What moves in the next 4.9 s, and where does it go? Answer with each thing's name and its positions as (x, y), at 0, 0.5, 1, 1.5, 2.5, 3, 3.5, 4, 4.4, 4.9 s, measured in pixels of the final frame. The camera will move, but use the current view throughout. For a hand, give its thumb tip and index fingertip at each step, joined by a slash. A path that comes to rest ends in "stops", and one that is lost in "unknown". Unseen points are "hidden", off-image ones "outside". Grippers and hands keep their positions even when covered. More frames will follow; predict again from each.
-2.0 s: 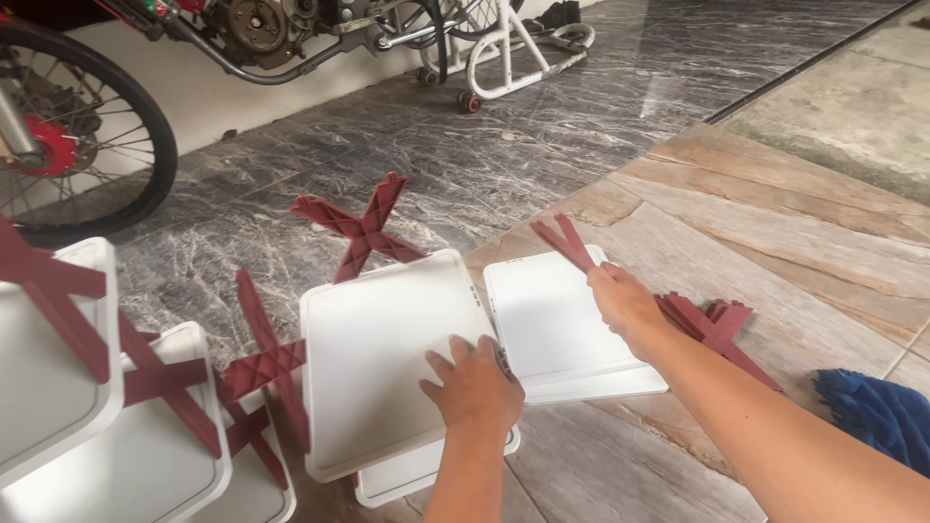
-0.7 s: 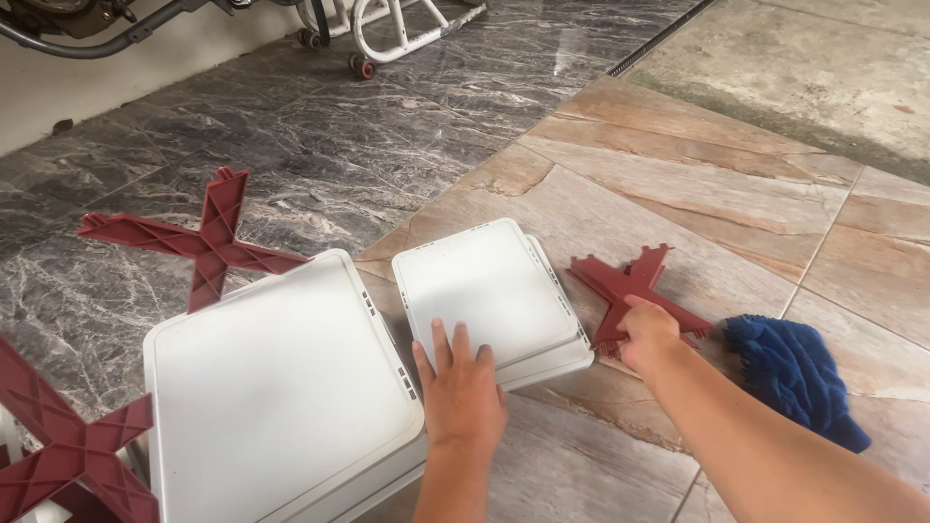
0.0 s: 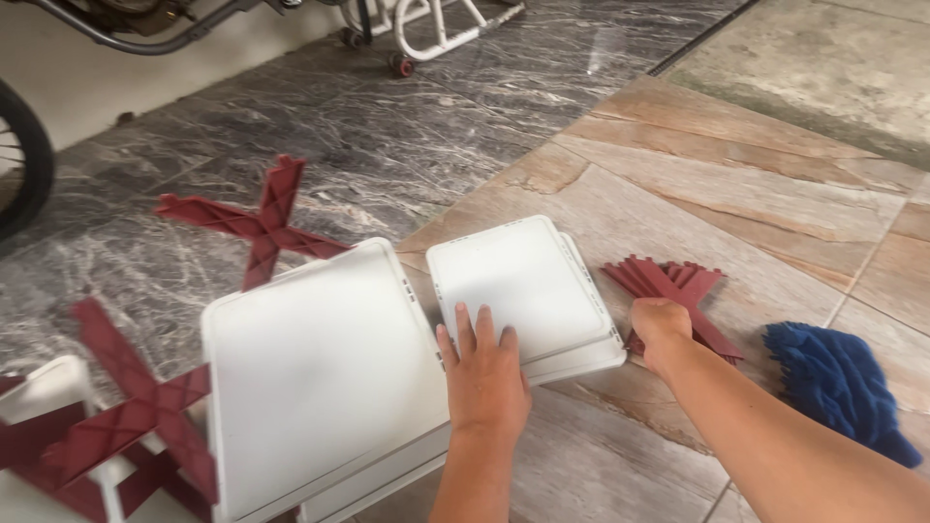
dark red X-shaped brace: (269, 232) (269, 232) (269, 232) (269, 232) (269, 232) (296, 289) (283, 294) (277, 286) (277, 297) (221, 231)
left hand: (514, 372)/(506, 335) (462, 383)/(419, 326) (432, 380)/(432, 385) (406, 407)/(397, 367) (423, 419)/(331, 348) (425, 431)/(339, 347) (425, 436)/(321, 361) (413, 424)/(304, 369) (406, 426)/(304, 365) (397, 425)/(290, 371)
right hand: (639, 307)/(629, 310) (565, 306)/(558, 298) (431, 342)/(436, 297) (440, 366)/(438, 316) (328, 336)/(331, 277) (302, 314)/(324, 295) (290, 315)/(313, 296) (254, 293)/(293, 305) (256, 298)/(286, 310) (180, 231)/(223, 251)

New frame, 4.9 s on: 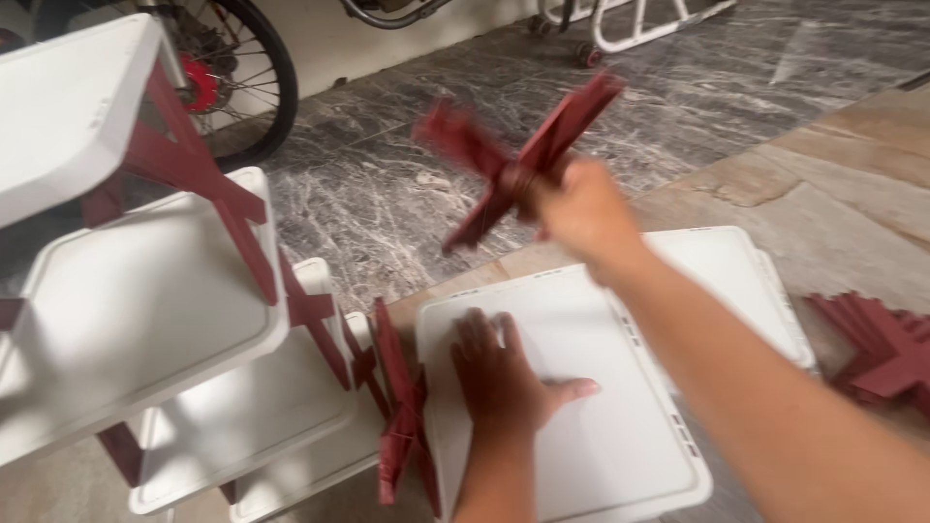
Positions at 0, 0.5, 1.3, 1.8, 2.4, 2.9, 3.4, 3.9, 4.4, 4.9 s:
dark red X-shaped brace: (513, 177) (538, 288) (608, 285) (652, 267) (739, 256) (847, 272) (890, 309) (893, 317) (897, 350) (897, 350)
left hand: (592, 386)/(498, 314) (586, 395)/(494, 319) (522, 270)/(581, 292) (607, 297)/(626, 289) (699, 294)/(665, 275) (776, 320)/(738, 282) (800, 334)/(766, 296) (787, 338)/(756, 300) (743, 322)/(723, 288) (665, 330)/(648, 299)
right hand: (503, 169)/(512, 194) (566, 266)/(550, 271) (627, 289)/(607, 266) (677, 296)/(664, 250) (754, 299)/(742, 273) (882, 313)/(885, 291) (906, 342)/(920, 327) (865, 342)/(873, 317) (810, 339)/(805, 310) (743, 331)/(737, 302)

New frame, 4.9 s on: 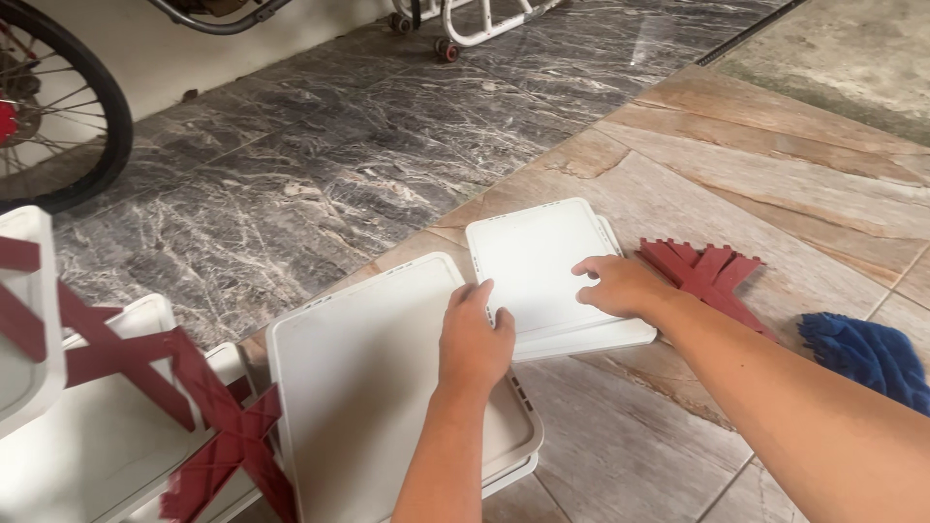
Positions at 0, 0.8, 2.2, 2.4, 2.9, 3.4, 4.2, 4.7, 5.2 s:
dark red X-shaped brace: (240, 431) (240, 431) (240, 431) (240, 431) (240, 431) (262, 394) (282, 393) (292, 376) (292, 378)
left hand: (501, 311)/(488, 283) (440, 356)/(432, 328) (414, 381)/(376, 340) (415, 383)/(380, 347) (395, 384)/(350, 356) (412, 389)/(354, 358) (410, 385)/(351, 343) (411, 385)/(350, 352) (415, 394)/(354, 362)
right hand: (583, 297)/(580, 270) (476, 358)/(450, 309) (496, 301)/(474, 264) (456, 301)/(456, 265) (273, 435)/(276, 330) (266, 415)/(263, 353) (285, 427)/(268, 346) (279, 416)/(275, 345) (296, 404)/(283, 348)

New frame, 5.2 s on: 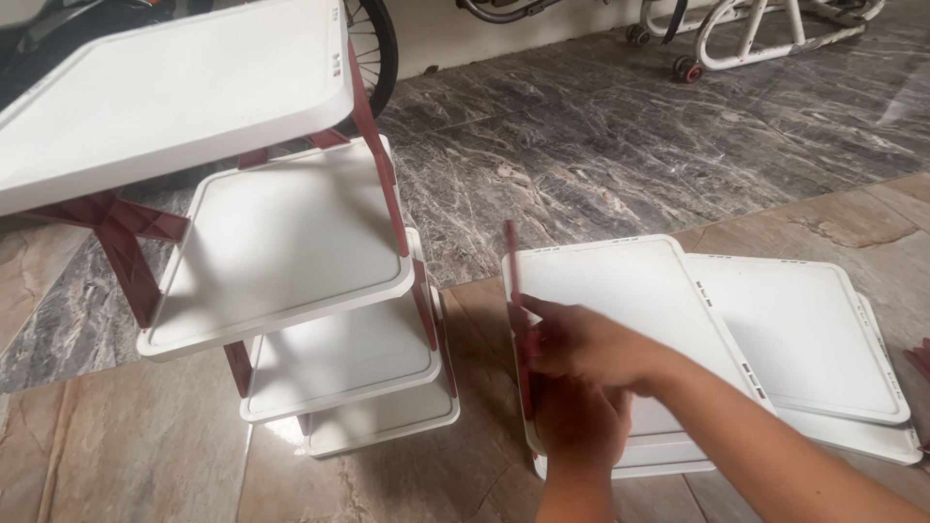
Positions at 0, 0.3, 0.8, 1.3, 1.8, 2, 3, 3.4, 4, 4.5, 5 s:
dark red X-shaped brace: (523, 334) (522, 327) (526, 328) (513, 330) (513, 331) (526, 343) (577, 263) (626, 277) (754, 287) (863, 315) outside
left hand: (620, 391)/(566, 339) (598, 384)/(591, 366) (507, 327)/(498, 306) (525, 316)/(505, 318) (514, 329)/(509, 330) (527, 319)/(521, 331) (546, 297)/(530, 290) (592, 312)/(578, 292) (725, 340)/(714, 306) (820, 357)/(802, 344) (877, 390)/(876, 340)
right hand: (537, 358)/(523, 305) (579, 331)/(566, 307) (534, 369)/(531, 323) (515, 371)/(529, 320) (512, 376)/(520, 313) (510, 376)/(526, 325) (628, 290)/(587, 303) (664, 322)/(645, 295) (777, 338)/(769, 303) (898, 368)/(888, 330) outside

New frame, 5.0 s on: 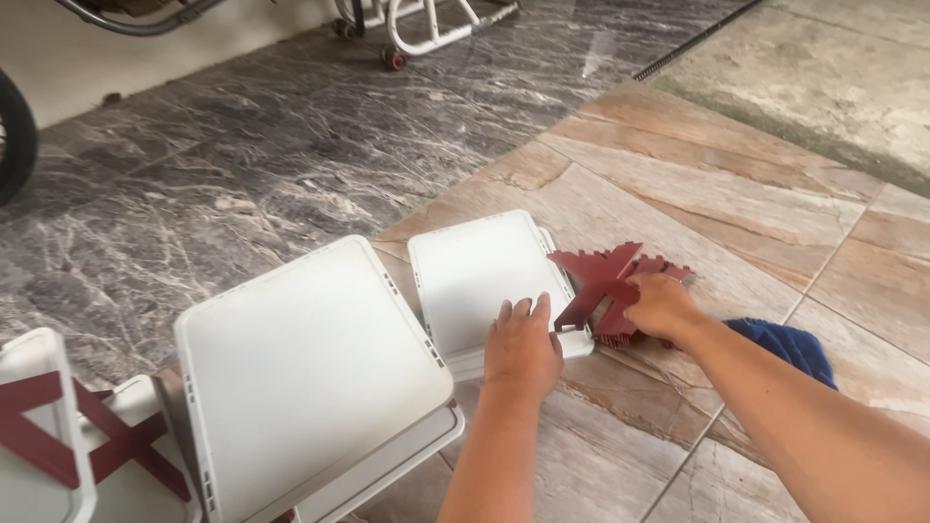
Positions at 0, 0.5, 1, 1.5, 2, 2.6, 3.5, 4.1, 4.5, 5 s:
dark red X-shaped brace: (600, 282) (631, 291) (629, 283) (640, 312) stops
left hand: (549, 337)/(541, 294) (552, 343)/(545, 304) (524, 338)/(517, 303) (488, 348)/(463, 299) (455, 404)/(399, 312) (427, 412)/(387, 324) (420, 418)/(397, 334) (424, 405)/(389, 330) (215, 395)/(133, 382) (243, 418)/(208, 450)
right hand: (630, 312)/(627, 279) (634, 322)/(657, 280) (594, 313)/(589, 270) (549, 318)/(543, 281) (484, 348)/(469, 310) (434, 382)/(416, 329) (426, 386)/(414, 355) (389, 327)/(384, 332) (404, 328)/(396, 326) (409, 324)/(406, 317)

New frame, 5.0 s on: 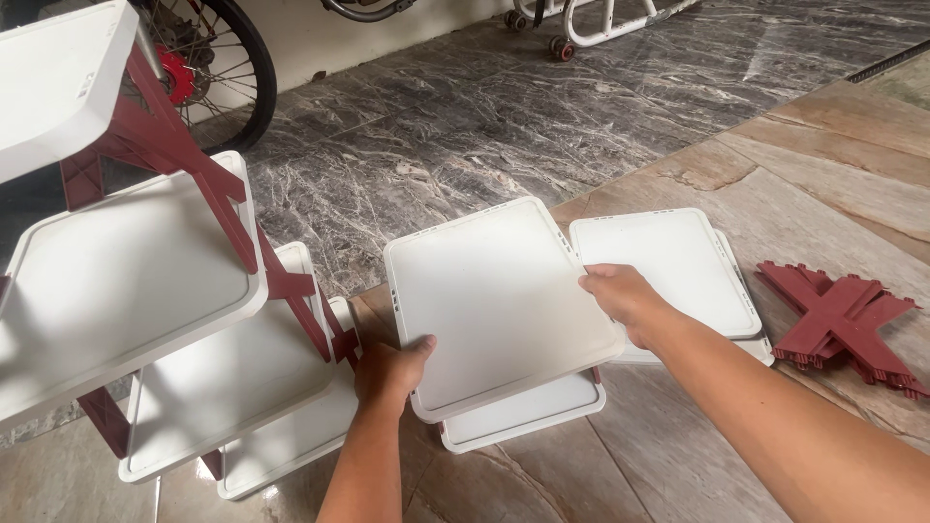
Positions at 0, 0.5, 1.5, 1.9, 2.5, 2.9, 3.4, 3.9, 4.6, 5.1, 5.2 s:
white square plastic shelf tray: (501, 305) (493, 297) (511, 286) (502, 274) (510, 286) (507, 289) (491, 300) (498, 277) (582, 236) (686, 224) (697, 223)
left hand: (434, 337)/(400, 359) (431, 329)/(414, 355) (410, 350)/(425, 360) (425, 344)/(432, 352) (392, 307)/(408, 338) (410, 307)/(418, 318) (393, 325)/(409, 335) (398, 308)/(412, 316) (495, 263)/(510, 269) (611, 295)/(591, 292) (626, 308)/(592, 292)
right hand: (583, 283)/(575, 279) (575, 292)/(566, 278) (485, 369)/(434, 336) (474, 354)/(422, 317) (501, 371)/(461, 318) (487, 364)/(481, 307) (606, 322)/(580, 307) (622, 277)/(597, 281) (686, 249)/(684, 232) (787, 249)/(788, 237) (798, 253)/(800, 241)

